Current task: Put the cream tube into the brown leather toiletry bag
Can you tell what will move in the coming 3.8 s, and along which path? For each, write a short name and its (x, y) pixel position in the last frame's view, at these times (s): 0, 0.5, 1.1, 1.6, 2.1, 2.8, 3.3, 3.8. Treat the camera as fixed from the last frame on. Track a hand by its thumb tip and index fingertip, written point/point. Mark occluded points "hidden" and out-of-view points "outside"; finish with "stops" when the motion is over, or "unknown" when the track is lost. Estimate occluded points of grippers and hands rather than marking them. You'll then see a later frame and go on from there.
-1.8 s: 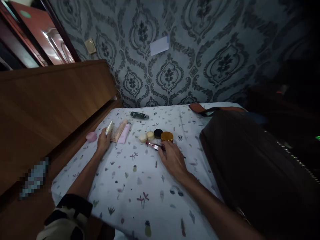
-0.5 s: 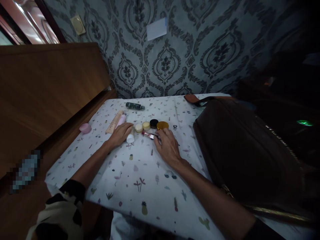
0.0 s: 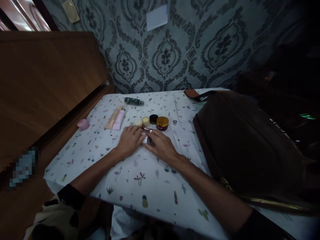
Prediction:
cream tube with white cap: (143, 139) (142, 139) (138, 139) (142, 140) (138, 141) (137, 142) (134, 138) (147, 142)
left hand: (145, 136)/(142, 133) (146, 152)/(146, 132) (136, 144)/(138, 133) (144, 149)/(145, 136) (137, 145)/(132, 140) (138, 147)/(137, 140) (137, 144)/(132, 136) (149, 148)/(144, 141)
right hand: (145, 143)/(144, 135) (144, 144)/(144, 135) (145, 144)/(145, 136) (143, 144)/(143, 139) (144, 146)/(142, 140) (143, 147)/(142, 141) (142, 140)/(142, 136) (154, 131)/(149, 136)

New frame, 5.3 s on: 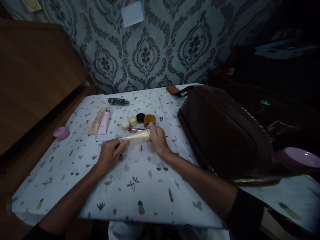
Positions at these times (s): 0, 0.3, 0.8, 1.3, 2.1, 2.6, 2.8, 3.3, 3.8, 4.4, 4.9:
cream tube with white cap: (136, 138) (135, 140) (135, 138) (136, 138) (138, 139) (137, 136) (137, 137) (135, 140) (133, 137) (130, 134) (127, 130)
left hand: (127, 141)/(124, 150) (126, 135)/(125, 142) (134, 146)/(127, 132) (133, 146)/(127, 134) (129, 141)/(129, 132) (122, 134)/(127, 133) (124, 134)/(130, 137) (129, 150)/(129, 135) (139, 143)/(140, 128) (117, 133)/(118, 123) (132, 134)/(134, 131)
right hand: (149, 121)/(146, 133) (148, 121)/(147, 134) (150, 120)/(147, 132) (151, 119)/(146, 132) (150, 121)/(147, 132) (152, 122)/(147, 131) (149, 123)/(146, 132) (148, 122)/(146, 134) (138, 133)/(134, 137) (143, 126)/(145, 134) (130, 134)/(131, 137)

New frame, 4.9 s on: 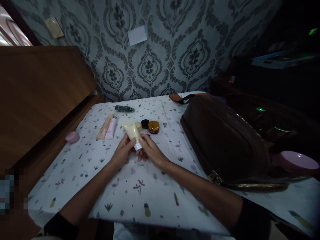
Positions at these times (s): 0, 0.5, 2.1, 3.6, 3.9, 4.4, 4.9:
cream tube with white cap: (134, 135) (141, 142) outside hidden hidden hidden hidden
left hand: (138, 138)/(140, 136) (137, 136)/(143, 152) unknown
right hand: (137, 138)/(137, 141) (146, 128)/(150, 139) outside (228, 101)/(217, 99) (223, 109)/(214, 97) (222, 116)/(214, 116) (226, 112)/(217, 114)

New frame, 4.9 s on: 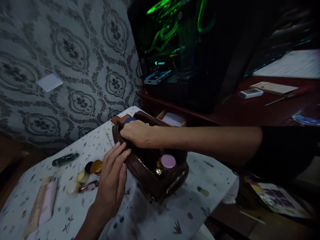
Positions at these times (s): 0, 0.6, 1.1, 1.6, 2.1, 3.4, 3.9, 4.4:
small pink and silver lip gloss: (89, 187) (89, 187) (89, 187) (89, 187) (89, 187) (91, 192) (92, 201) (92, 193)
left hand: (124, 164)/(132, 152) (123, 164)/(131, 151) (123, 165)/(131, 152) (125, 171)/(127, 153) (108, 187)/(113, 179) (91, 196)/(93, 193) (84, 196)/(89, 203) (88, 195)/(90, 195)
right hand: (130, 135)/(128, 138) (133, 138)/(126, 132) (134, 133)/(128, 135) (131, 132)/(128, 134) (123, 144)/(134, 149) (95, 195)/(90, 190) (90, 207)/(90, 199) (93, 197)/(93, 195)

